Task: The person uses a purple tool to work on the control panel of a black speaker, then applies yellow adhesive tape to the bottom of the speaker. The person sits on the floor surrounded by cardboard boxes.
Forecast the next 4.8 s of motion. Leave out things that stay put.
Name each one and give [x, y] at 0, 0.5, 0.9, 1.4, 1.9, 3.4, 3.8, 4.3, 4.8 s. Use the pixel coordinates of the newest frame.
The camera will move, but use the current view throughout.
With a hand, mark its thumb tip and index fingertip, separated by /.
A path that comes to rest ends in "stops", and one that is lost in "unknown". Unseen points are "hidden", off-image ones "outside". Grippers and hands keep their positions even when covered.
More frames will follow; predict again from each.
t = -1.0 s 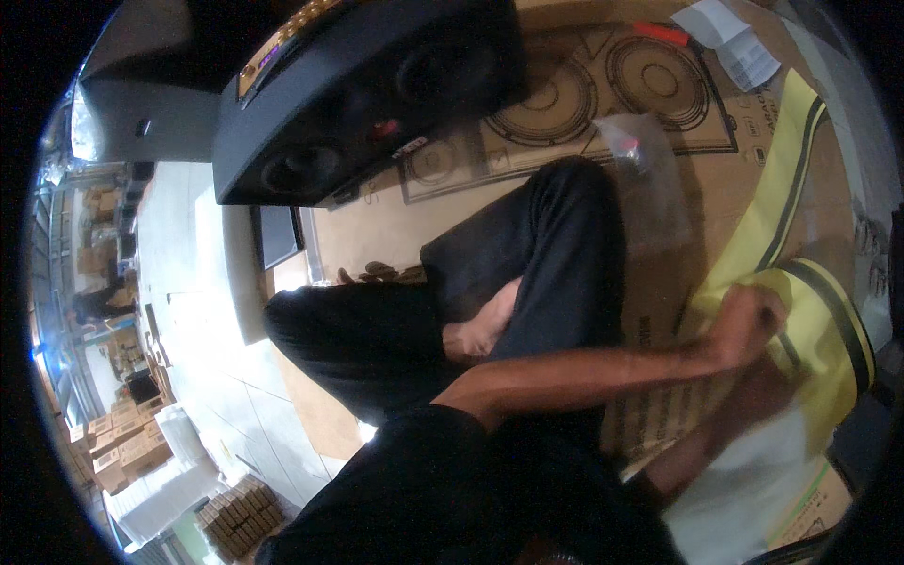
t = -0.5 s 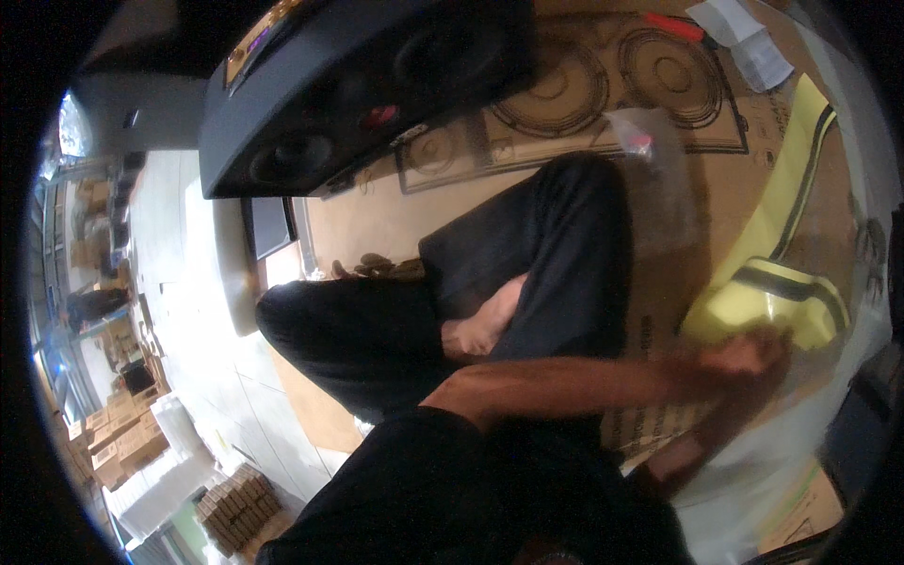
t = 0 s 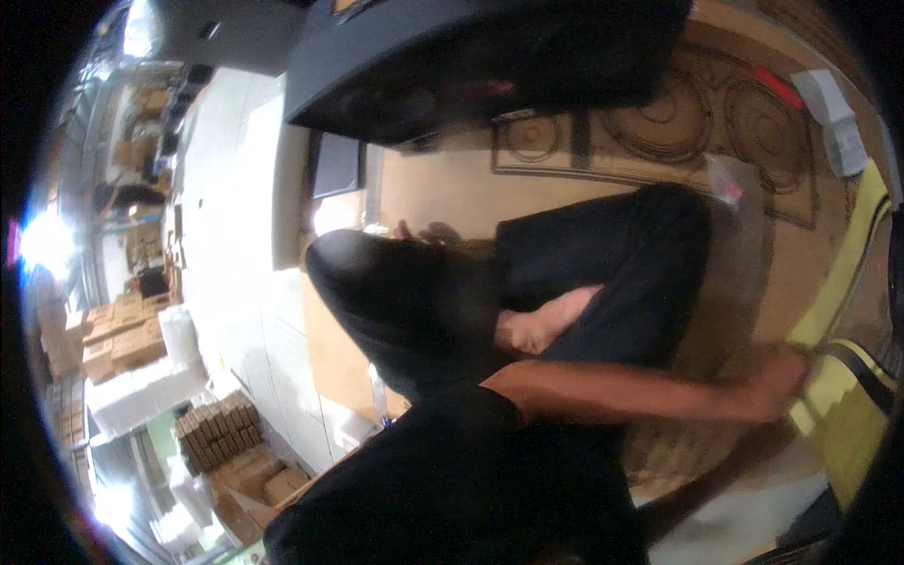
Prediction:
yellow backing sheet with black tape strips: [836, 370] [835, 328] [835, 328] [835, 328] [835, 328] [835, 328] [835, 328] [831, 373] [734, 408]
black foam tape strip: [778, 344] [753, 281] [626, 118] [627, 108] [635, 100] [618, 103] hidden hidden hidden
left hand: [793, 396]/[798, 383] [726, 294]/[750, 259] [604, 134]/[599, 109] [609, 110]/[601, 98] [612, 102]/[600, 97] [601, 141]/[592, 123] [536, 149]/[530, 135] [603, 136]/[614, 116] [764, 257]/[776, 226]
right hand: [788, 419]/[796, 419] [793, 413]/[803, 407] [651, 125]/[673, 108] [645, 104]/[655, 105] [654, 103]/[663, 101] [617, 105]/[624, 97] [577, 105]/[595, 95] [812, 354]/[829, 373] [703, 436]/[751, 422]

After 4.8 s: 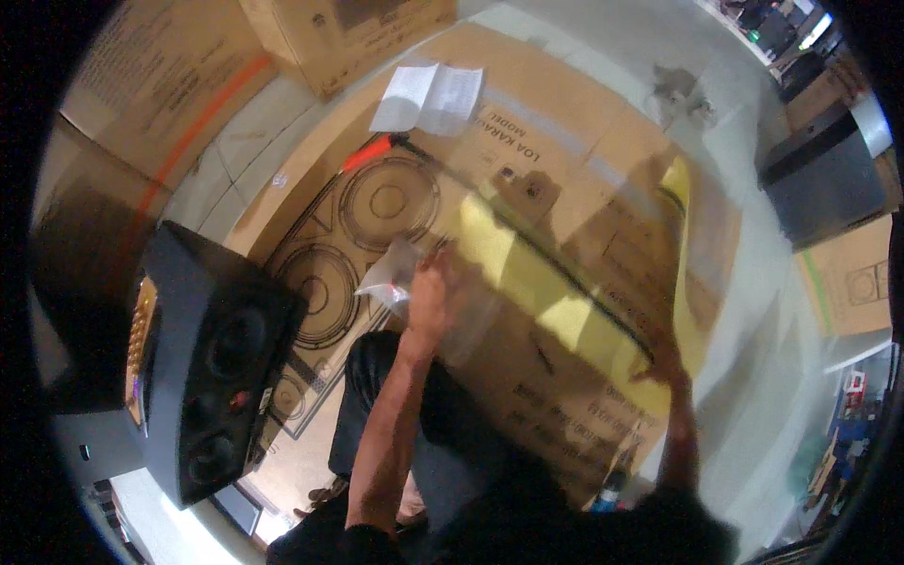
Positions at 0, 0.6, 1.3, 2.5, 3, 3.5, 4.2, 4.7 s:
yellow backing sheet with black tape strips: [607, 339] [616, 390] [594, 423] [463, 448] [446, 444] [426, 453] [393, 459] [390, 459]
left hand: [468, 274]/[452, 247] [471, 275]/[465, 259] [456, 323]/[468, 302] [377, 386]/[383, 367] [363, 406]/[371, 393] [360, 405]/[362, 388] [366, 400]/[369, 392] [367, 395]/[374, 389]
right hand: [626, 371]/[640, 315] [470, 270]/[471, 255] [472, 300]/[453, 284] [379, 342]/[364, 342] [369, 367]/[354, 361] [378, 397]/[349, 359] [365, 388]/[362, 379] [370, 381]/[364, 369]

